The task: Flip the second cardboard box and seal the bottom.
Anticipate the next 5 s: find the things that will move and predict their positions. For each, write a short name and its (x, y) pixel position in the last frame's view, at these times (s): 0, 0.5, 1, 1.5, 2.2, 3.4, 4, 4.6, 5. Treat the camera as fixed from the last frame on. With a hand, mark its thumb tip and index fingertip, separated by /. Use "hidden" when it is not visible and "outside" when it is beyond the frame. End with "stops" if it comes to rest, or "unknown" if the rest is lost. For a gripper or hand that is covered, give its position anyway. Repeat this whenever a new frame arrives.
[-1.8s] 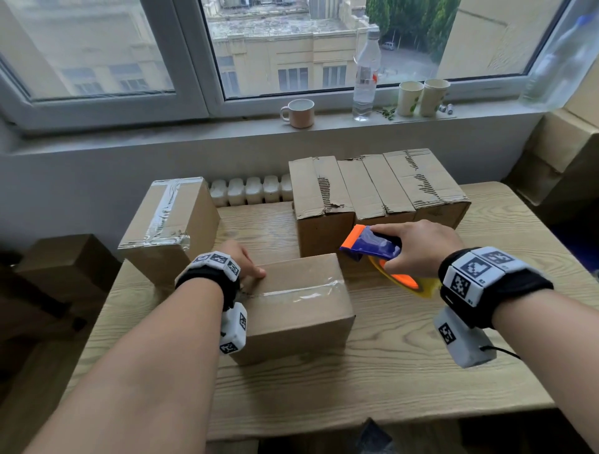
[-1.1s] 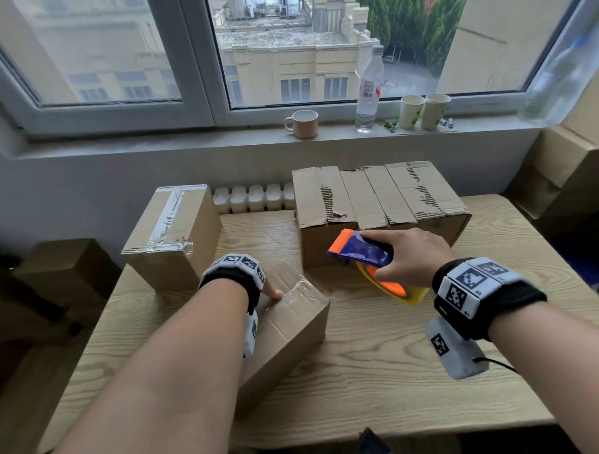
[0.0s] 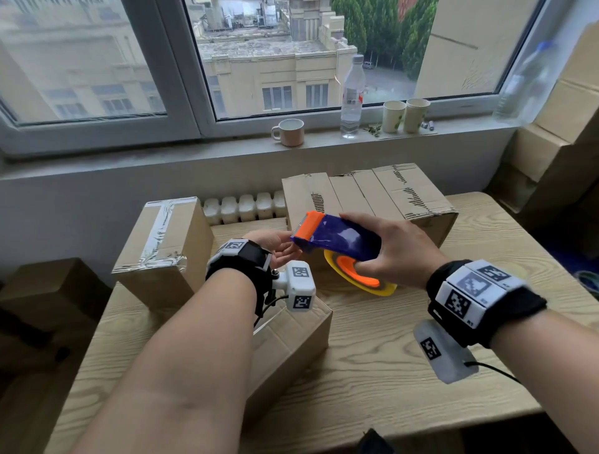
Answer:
blue and orange tape gun: (344, 247) (335, 277) (349, 303) (342, 309) (343, 308) (382, 336) (375, 340) (383, 325) (377, 302)
cardboard box with taped seam: (283, 343) (283, 343) (283, 343) (277, 341) (279, 341) (295, 348) (296, 351) (288, 342) (280, 341)
left hand: (300, 237)/(299, 244) (283, 247)/(282, 248) (292, 258)/(285, 262) (289, 264)/(283, 266) (290, 264)/(280, 269) (299, 272)/(283, 272) stops
right hand: (352, 262)/(341, 210) (327, 279)/(314, 241) (326, 311)/(325, 283) (324, 317)/(323, 294) (322, 312)/(322, 288) (367, 344)/(357, 311) (359, 344)/(352, 318) (365, 331)/(372, 316) (371, 309)/(371, 291)

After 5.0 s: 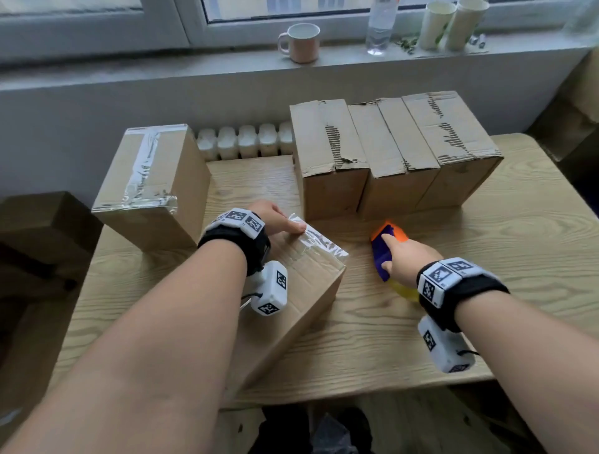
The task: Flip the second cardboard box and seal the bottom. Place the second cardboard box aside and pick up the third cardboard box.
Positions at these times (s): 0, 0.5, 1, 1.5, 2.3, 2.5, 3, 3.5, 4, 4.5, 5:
blue and orange tape gun: (393, 256) (385, 264) (381, 276) stops
cardboard box with taped seam: (285, 301) (285, 302) (300, 308) (303, 311) (306, 303) (307, 302) (270, 234) (240, 182) (241, 185) (223, 168) (223, 168)
left hand: (307, 225)/(287, 224) (302, 225)/(286, 225) (295, 217)/(290, 207) (287, 232)/(287, 230) (278, 223)/(265, 221) (269, 248)/(254, 256) (239, 249)/(227, 241) (196, 178)/(194, 171) (192, 172)/(194, 162) (285, 137)/(286, 130) (336, 123)/(315, 100)
right hand: (386, 264)/(387, 244) (368, 282)/(363, 253) (320, 232)/(311, 224) (319, 238)/(322, 229) (343, 238)/(337, 224) (342, 263)/(351, 256) (287, 223)/(289, 222) (241, 168)/(258, 159) (246, 173)/(256, 162) (341, 148)/(342, 153) (330, 164)/(336, 161)

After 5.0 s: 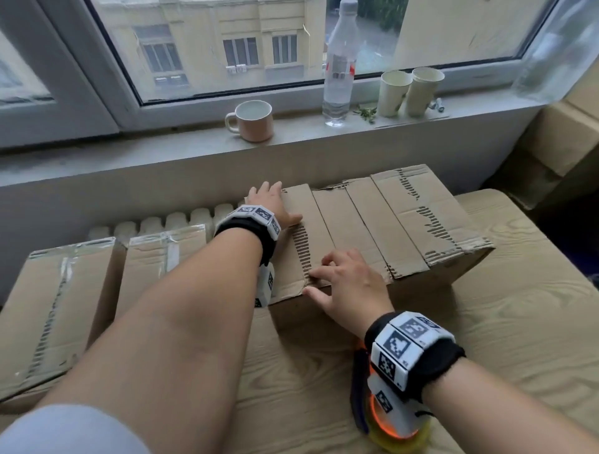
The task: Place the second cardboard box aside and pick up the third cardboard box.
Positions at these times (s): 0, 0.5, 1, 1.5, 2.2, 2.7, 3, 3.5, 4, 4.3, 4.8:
blue and orange tape gun: (384, 398) (384, 398) (384, 398) (384, 398) (384, 398) (384, 398) (376, 376) (384, 370) (458, 332) (431, 351) (388, 357)
cardboard box with taped seam: (159, 268) (159, 268) (159, 268) (159, 268) (159, 268) (159, 268) (159, 268) (159, 268) (193, 294) (206, 297) (195, 298)
cardboard box with torn corrugated strip: (299, 251) (299, 282) (312, 298) (364, 342) (265, 433) (267, 400) (265, 399) (274, 395) (319, 400) stops
left hand: (303, 214)/(275, 185) (294, 250)/(256, 225) (297, 260)/(257, 229) (319, 309)/(248, 257) outside/(125, 406) (231, 435)/(181, 392) (225, 433)/(182, 389) (240, 434)/(193, 388) (283, 412)/(243, 372) (254, 402)/(215, 383) (258, 358)/(258, 314)
right hand: (301, 285)/(308, 271) (317, 308)/(348, 312) (359, 311)/(387, 343) (438, 322)/(470, 342) (310, 420)/(339, 416) (360, 364)/(364, 384) (345, 398)/(380, 391) (375, 392)/(389, 370) (512, 331)/(500, 347) (475, 351)/(475, 375) (412, 360)/(410, 360)

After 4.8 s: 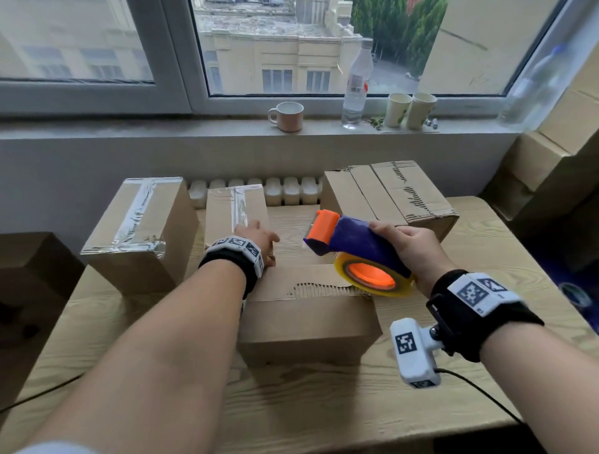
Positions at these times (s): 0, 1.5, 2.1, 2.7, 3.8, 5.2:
blue and orange tape gun: (360, 251) (312, 243) (289, 257) (345, 276) (335, 288) (378, 303)
cardboard box with taped seam: (236, 215) (205, 225) stops
cardboard box with torn corrugated strip: (309, 311) (309, 311) (309, 311) (309, 311) (298, 313) (287, 313)
left hand: (273, 262)/(276, 237) (261, 237)/(259, 237) (230, 259)/(228, 264) (216, 295)/(218, 299) (243, 289)/(229, 293) (242, 275)/(236, 278)
right hand: (368, 221)/(372, 246) (309, 259)/(311, 219) (300, 276)/(257, 228) (353, 284)/(303, 258) (341, 295)/(293, 268) (385, 314)/(338, 280)

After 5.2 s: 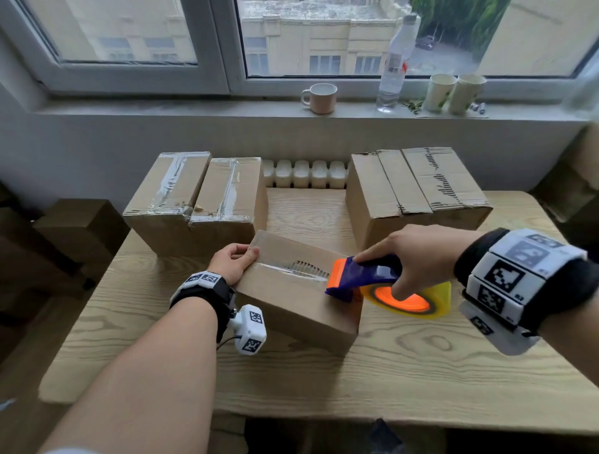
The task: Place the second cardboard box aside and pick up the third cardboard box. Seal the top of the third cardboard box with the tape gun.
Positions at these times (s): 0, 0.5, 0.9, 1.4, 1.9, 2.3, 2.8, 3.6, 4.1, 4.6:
blue and orange tape gun: (384, 283) (384, 287) (377, 291) (322, 291) (322, 294) (362, 299) (409, 311) (406, 306) (407, 311) (389, 308)
cardboard box with torn corrugated strip: (299, 288) (306, 291) (302, 291) (258, 296) (255, 296) (259, 295) stops
left hand: (259, 246)/(254, 249) (306, 270)/(269, 224) (294, 269)/(268, 231) (277, 277)/(262, 236) (283, 275)/(277, 244) (282, 275)/(276, 244) (283, 273)/(275, 244) (328, 275)/(312, 252) stops
right hand: (386, 291)/(345, 255) (378, 293)/(342, 261) (377, 295)/(337, 262) (332, 290)/(297, 261) (337, 290)/(298, 260) (367, 294)/(322, 262) (406, 308)/(356, 271) (412, 303)/(362, 268) (424, 310)/(370, 271) (406, 305)/(353, 275)

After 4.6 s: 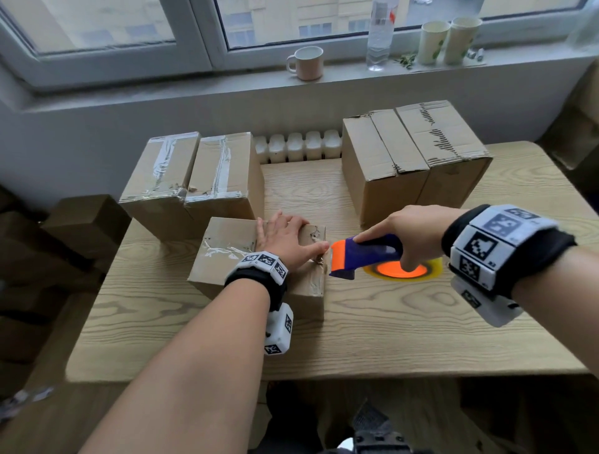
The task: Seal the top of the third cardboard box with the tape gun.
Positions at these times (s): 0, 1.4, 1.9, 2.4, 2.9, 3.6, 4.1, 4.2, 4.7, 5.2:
blue and orange tape gun: (379, 256) (370, 261) (355, 266) (355, 266) (355, 266) (355, 266) (355, 256) (355, 259) (373, 239) (409, 216)
cardboard box with torn corrugated strip: (259, 264) (261, 258) (278, 277) (283, 297) (284, 289) (306, 284) (298, 284) (293, 283) (282, 279) (281, 294)
left hand: (328, 242)/(308, 223) (323, 245)/(315, 227) (317, 244)/(295, 244) (297, 240)/(293, 230) (282, 233)/(272, 231) (307, 224)/(304, 197) (306, 244)/(284, 240) (297, 245)/(272, 244) (272, 242)/(240, 257) (327, 172)/(345, 191)
right hand: (403, 260)/(349, 237) (376, 283)/(360, 250) (306, 250)/(325, 261) (318, 249)/(334, 263) (312, 246)/(324, 244) (367, 254)/(375, 261) (358, 288)/(377, 278) (360, 284)/(373, 272) (391, 223)/(392, 241) (409, 161)/(399, 199)

